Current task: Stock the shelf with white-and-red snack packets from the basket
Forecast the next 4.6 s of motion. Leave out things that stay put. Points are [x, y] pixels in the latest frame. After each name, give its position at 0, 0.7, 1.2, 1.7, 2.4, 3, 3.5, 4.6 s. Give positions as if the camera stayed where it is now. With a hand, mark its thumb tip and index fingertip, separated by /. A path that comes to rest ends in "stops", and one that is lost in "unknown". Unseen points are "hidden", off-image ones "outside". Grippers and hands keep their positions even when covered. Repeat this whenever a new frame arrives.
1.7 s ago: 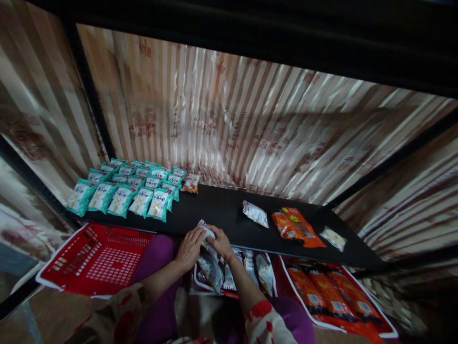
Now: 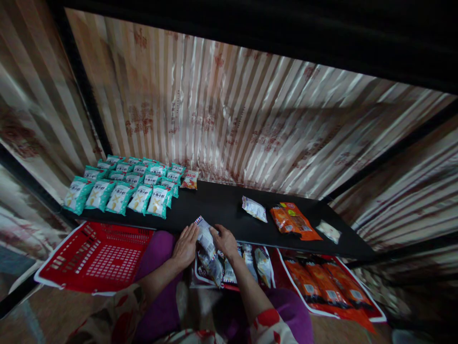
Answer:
white-and-red snack packet: [205, 236] [203, 240] [197, 238] [194, 242] [199, 243] [199, 246] [199, 246] [196, 254]
left hand: [192, 243]/[201, 229] [196, 237]/[198, 229] [195, 236]/[198, 238] [199, 240]/[197, 240] [199, 236]/[200, 235] [197, 231]/[200, 236] [197, 229]/[199, 234] [196, 236]/[196, 239]
right hand: [212, 228]/[213, 225] [206, 234]/[207, 234] [198, 245]/[198, 238] [193, 257]/[193, 244] [193, 263]/[188, 249] [190, 269]/[185, 256] [190, 276]/[184, 261] [203, 250]/[198, 256]

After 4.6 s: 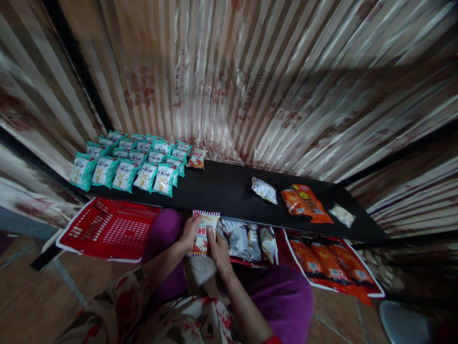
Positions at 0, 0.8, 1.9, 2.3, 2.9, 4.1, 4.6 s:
white-and-red snack packet: [204, 232] [208, 229] [200, 212] [199, 201] [199, 193] [201, 176] [201, 171]
left hand: [203, 216]/[204, 218] [207, 221]/[207, 222] [195, 208]/[195, 208] [193, 200]/[194, 200] [191, 190]/[192, 190] [193, 176]/[194, 175] [193, 176]/[193, 170]
right hand: [211, 229]/[205, 233] [218, 223]/[213, 232] [207, 212]/[202, 216] [205, 201]/[201, 205] [203, 191]/[200, 196] [204, 178]/[202, 181] [204, 172]/[201, 176]

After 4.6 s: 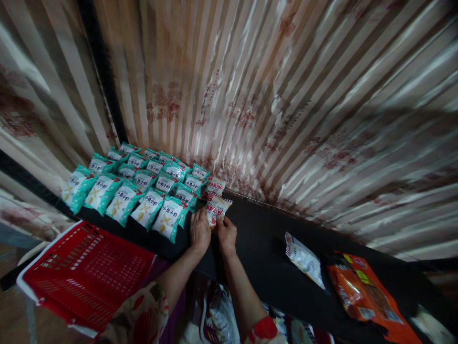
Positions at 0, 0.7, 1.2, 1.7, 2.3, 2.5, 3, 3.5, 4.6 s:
white-and-red snack packet: [216, 211] [215, 202] [215, 198] stops
right hand: [219, 215]/[215, 217] [218, 208]/[215, 209] [217, 205]/[216, 205] [217, 203]/[217, 204] [218, 205]/[217, 204] [219, 204]/[217, 204] [218, 205]/[217, 205] [217, 206]/[215, 205] [218, 217]/[219, 206]

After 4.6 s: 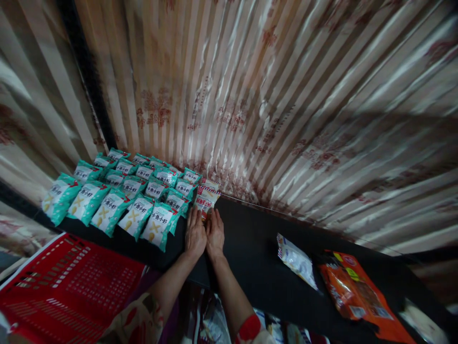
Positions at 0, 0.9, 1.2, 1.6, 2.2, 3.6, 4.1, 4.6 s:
red basket with white rim holding snack packets: [254, 331] [254, 331] [254, 331] [254, 331] [254, 331] [240, 343] outside outside
left hand: [200, 224]/[201, 211] [206, 260]/[212, 249] [208, 285]/[214, 271] outside/[218, 334] outside unknown
right hand: [210, 221]/[211, 210] [218, 259]/[213, 244] [216, 285]/[210, 264] outside/[219, 326] outside outside outside [208, 328]/[210, 303]

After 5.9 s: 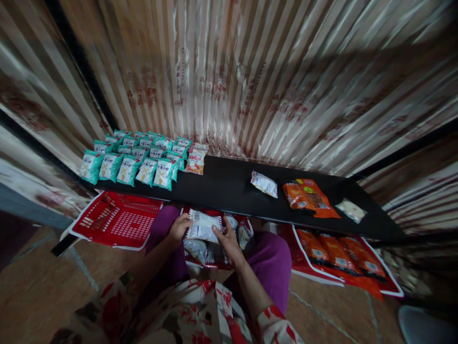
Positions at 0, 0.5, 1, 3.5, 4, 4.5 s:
white-and-red snack packet: [203, 226] [210, 223] [210, 218] [209, 226] [205, 222] [195, 218]
left hand: [195, 221]/[193, 221] [197, 213]/[195, 216] [202, 216]/[203, 214] [197, 222]/[199, 217] [199, 224]/[201, 221] [200, 224]/[204, 220]
right hand: [215, 226]/[221, 216] [216, 226]/[215, 224] [213, 224]/[215, 221] [209, 232]/[212, 228] [205, 232]/[209, 226] [206, 231]/[205, 223]

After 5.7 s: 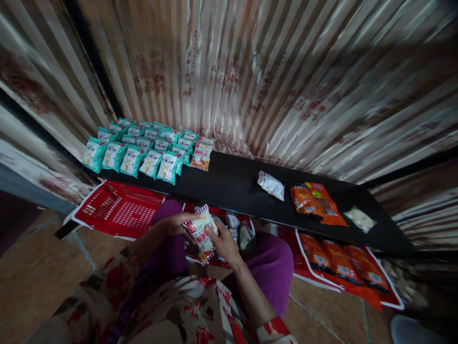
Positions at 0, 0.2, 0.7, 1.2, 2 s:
white-and-red snack packet: [201, 229] [206, 226] [202, 223] [200, 214] [205, 193]
left hand: [200, 214]/[205, 225] [200, 215]/[205, 221] [197, 204]/[202, 209] [196, 194]/[201, 201] [199, 193]/[198, 192]
right hand: [207, 227]/[206, 225] [211, 222]/[210, 225] [208, 216]/[208, 219] [206, 209]/[203, 212] [208, 195]/[206, 198]

